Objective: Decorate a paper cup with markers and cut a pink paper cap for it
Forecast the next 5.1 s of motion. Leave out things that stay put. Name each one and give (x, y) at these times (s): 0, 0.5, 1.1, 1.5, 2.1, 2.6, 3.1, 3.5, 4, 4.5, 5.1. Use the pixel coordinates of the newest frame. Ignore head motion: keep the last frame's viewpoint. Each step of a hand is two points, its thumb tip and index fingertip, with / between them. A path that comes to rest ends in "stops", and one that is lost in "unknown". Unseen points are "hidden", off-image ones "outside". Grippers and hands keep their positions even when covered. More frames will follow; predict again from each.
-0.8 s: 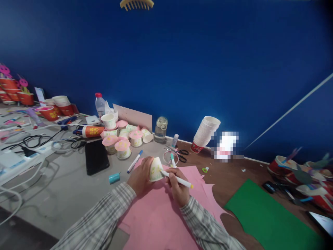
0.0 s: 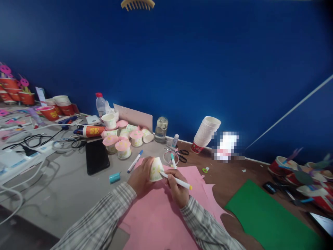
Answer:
white marker with yellow end: (176, 181) (177, 181) (180, 178) (173, 180) (170, 183) (178, 187) stops
right hand: (170, 176)/(165, 175) (170, 175)/(166, 174) (174, 171)/(172, 163) (169, 177)/(165, 168) (167, 176)/(162, 171) (170, 181)/(163, 173) (168, 179)/(165, 176) stops

